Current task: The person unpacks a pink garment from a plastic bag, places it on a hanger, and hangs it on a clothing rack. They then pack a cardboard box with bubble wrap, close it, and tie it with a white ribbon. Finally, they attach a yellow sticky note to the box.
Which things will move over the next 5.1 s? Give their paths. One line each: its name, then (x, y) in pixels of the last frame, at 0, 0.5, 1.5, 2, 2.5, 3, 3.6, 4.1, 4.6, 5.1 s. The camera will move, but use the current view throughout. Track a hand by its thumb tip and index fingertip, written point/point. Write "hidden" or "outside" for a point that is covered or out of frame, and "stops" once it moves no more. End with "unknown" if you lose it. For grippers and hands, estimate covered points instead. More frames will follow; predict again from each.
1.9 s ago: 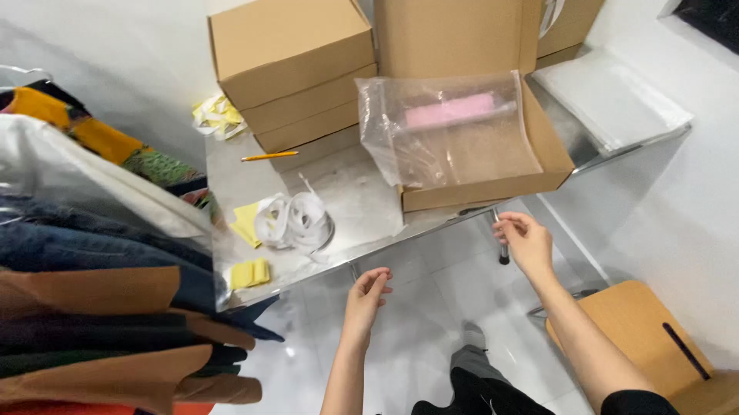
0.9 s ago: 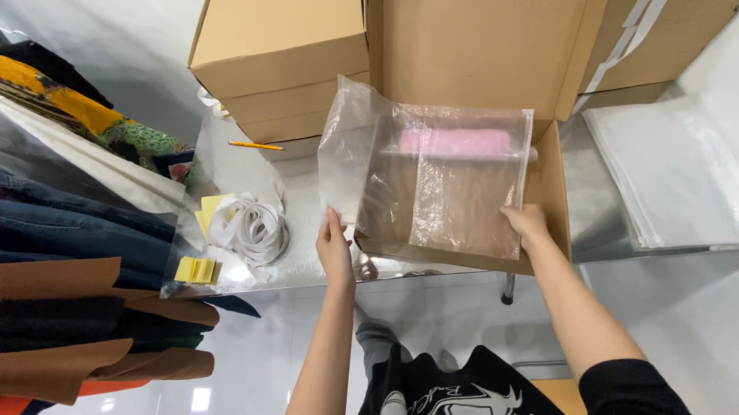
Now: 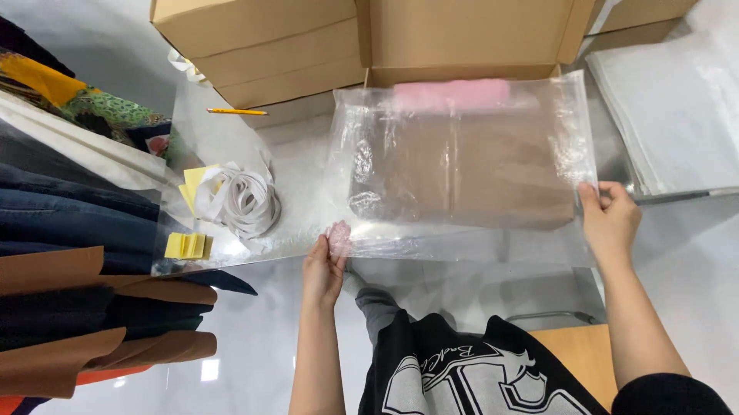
clear plastic zip bag: (462, 171) (459, 186) (454, 181) (459, 190) (456, 190) (464, 202) (452, 202) (445, 184) (459, 146) (466, 140)
left hand: (323, 238)/(334, 228) (327, 219)/(340, 226) (325, 209)/(339, 218) (320, 198)/(334, 202) (320, 196)/(322, 191) (323, 200)/(327, 200) (309, 198)/(317, 196) (294, 189)/(300, 204) (400, 120)/(385, 99) (426, 53)/(426, 52)
right hand: (583, 186)/(592, 192) (609, 207)/(582, 222) (587, 166)/(583, 184) (590, 164)/(579, 169) (583, 159)/(582, 151) (577, 148)/(588, 134) (587, 132)/(578, 139) (596, 110)/(583, 116) (515, 50)/(512, 63) (506, 103)/(501, 112)

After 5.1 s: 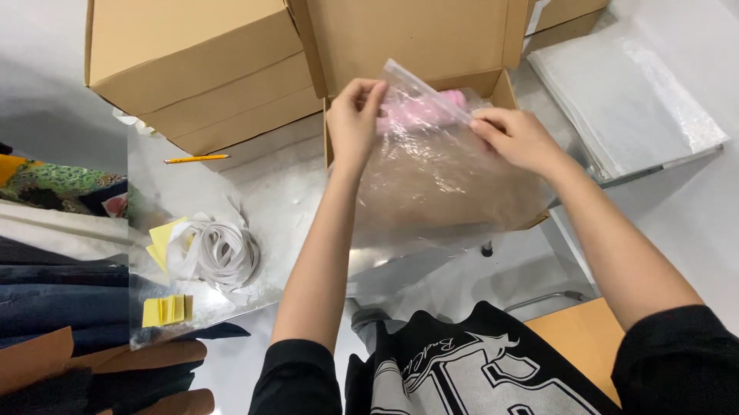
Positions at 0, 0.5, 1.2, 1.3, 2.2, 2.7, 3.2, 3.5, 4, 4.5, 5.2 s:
clear plastic zip bag: (445, 167) (411, 195) (410, 215) (410, 216) (410, 199) (349, 167) (357, 174) (353, 176) (353, 179) (456, 127) (639, 85)
left hand: (389, 87)/(388, 86) (320, 160)/(304, 157) (319, 227)/(321, 228) (318, 229)/(322, 231) (244, 199)/(254, 213) (244, 160)/(238, 138) (279, 153)/(273, 140) (276, 168)/(262, 152) (273, 198)/(282, 207) (355, 142)/(354, 126) (589, 63)/(553, 72)
right hand: (475, 123)/(471, 132) (470, 121)/(472, 116) (501, 231)/(500, 231) (487, 238)/(491, 233) (527, 117)/(529, 111) (420, 113)/(423, 81) (414, 123)/(424, 104) (416, 126)/(433, 117) (430, 159)/(428, 167) (565, 141)/(559, 142) (678, 148)/(692, 140)

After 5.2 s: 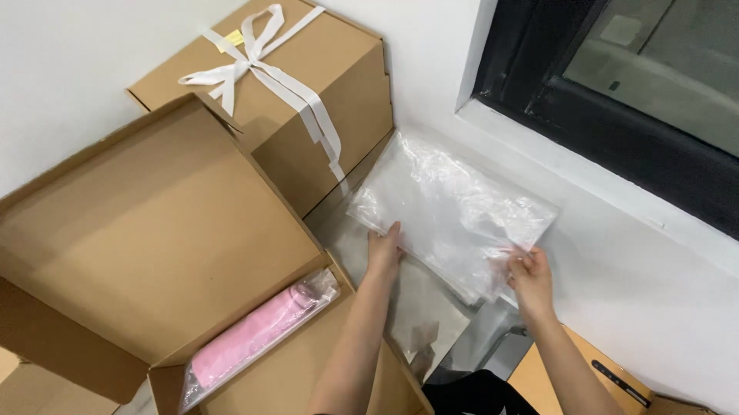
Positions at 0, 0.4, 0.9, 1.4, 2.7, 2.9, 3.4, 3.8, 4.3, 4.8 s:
left hand: (401, 217)/(379, 221) (398, 223)/(387, 220) (390, 229)/(386, 228) (459, 204)/(455, 178) (418, 167)/(421, 151) (420, 168)/(420, 150) (422, 169)/(422, 150) (409, 169)/(406, 152) (404, 215)/(395, 192) (410, 328)/(411, 315)
right hand: (512, 260)/(519, 247) (501, 264)/(520, 245) (472, 204)/(473, 181) (454, 217)/(458, 190) (413, 187)/(430, 163) (411, 214)/(430, 170) (440, 264)/(452, 209) (452, 276)/(473, 220) (453, 285)/(472, 225) (457, 296)/(471, 236)

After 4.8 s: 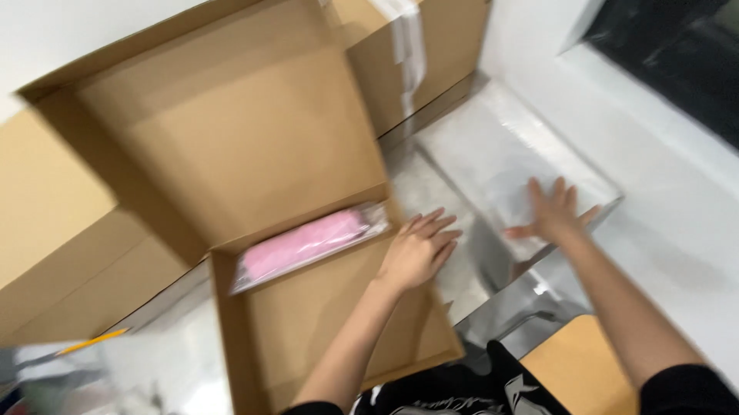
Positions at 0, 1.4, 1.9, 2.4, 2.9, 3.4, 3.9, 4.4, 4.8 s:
clear plastic zip bag: (309, 248) (331, 276) (327, 293) (315, 316) (315, 333) (348, 409) (373, 412) (365, 406) outside
rolled pink garment: (304, 243) (334, 257) (327, 250) (336, 254) stops
left hand: (456, 245)/(459, 235) (296, 288)/(288, 278) (297, 312)/(300, 306) (283, 325)/(291, 327) (295, 364)/(301, 355) outside outside outside outside
right hand: (504, 235)/(532, 180) (323, 290)/(333, 266) (332, 275)/(329, 238) (415, 347)/(414, 325) (409, 383)/(427, 352) outside outside outside outside

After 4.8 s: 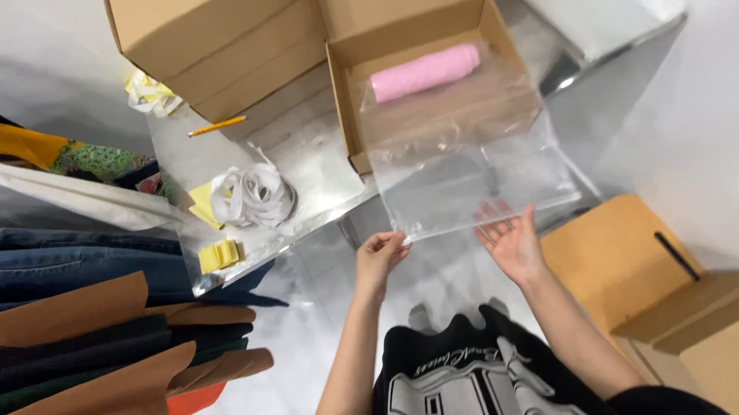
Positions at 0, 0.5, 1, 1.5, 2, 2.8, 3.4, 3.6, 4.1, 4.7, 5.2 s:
clear plastic zip bag: (462, 144) (463, 148) (449, 149) (438, 155) (450, 157) (456, 156) (474, 120) (470, 117) (458, 134) (471, 169) (483, 109)
rolled pink garment: (425, 73) (425, 73) (425, 73) (425, 73) (425, 73) (425, 73) (425, 73) (425, 73) (425, 73) (428, 94) (406, 51)
left hand: (403, 234)/(400, 235) (402, 245)/(404, 259) (381, 244)/(387, 255) (358, 242)/(355, 255) (428, 246)/(420, 240) (404, 234)/(414, 240) (368, 163)/(390, 119) (363, 150)/(382, 93) (357, 156)/(368, 89) (329, 66)/(344, 52) (339, 29)/(344, 15)
right hand: (533, 203)/(500, 204) (403, 242)/(401, 261) (445, 232)/(439, 249) (538, 217)/(530, 229) (556, 219)/(550, 232) (569, 218)/(559, 234) (470, 189)/(475, 158) (470, 162)/(469, 156) (393, 132)/(403, 127) (428, 105)/(415, 77) (405, 37)/(397, 32)

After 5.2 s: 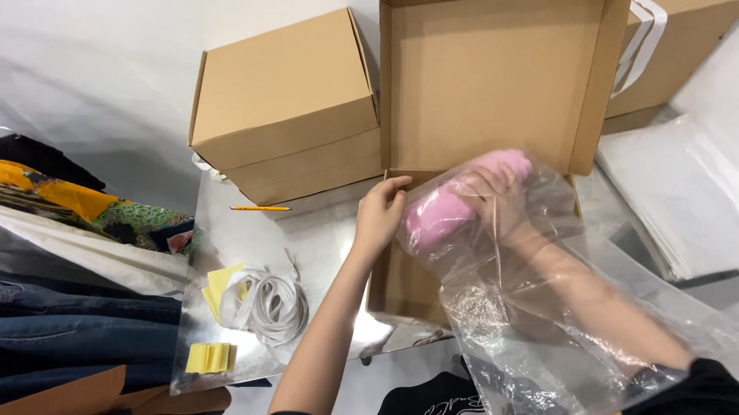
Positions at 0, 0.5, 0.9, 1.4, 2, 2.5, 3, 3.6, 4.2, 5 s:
clear plastic zip bag: (537, 288) (536, 246) (545, 245) (523, 233) (453, 223) (426, 214) (442, 224) stops
rolled pink garment: (468, 198) (470, 188) (479, 192) (485, 195) (524, 209) (605, 215) (635, 270) outside outside outside
left hand: (401, 193)/(410, 179) (437, 185)/(436, 191) (396, 181)/(397, 182) (375, 183)/(375, 186) (327, 215)/(328, 219) (313, 228)/(314, 232) (337, 249)/(304, 229) outside outside outside
right hand: (469, 195)/(462, 187) (479, 200)/(469, 191) (472, 196)/(473, 191) (488, 206)/(485, 199) (534, 212)/(531, 209) (604, 232)/(585, 210) (620, 285)/(661, 267) outside outside outside

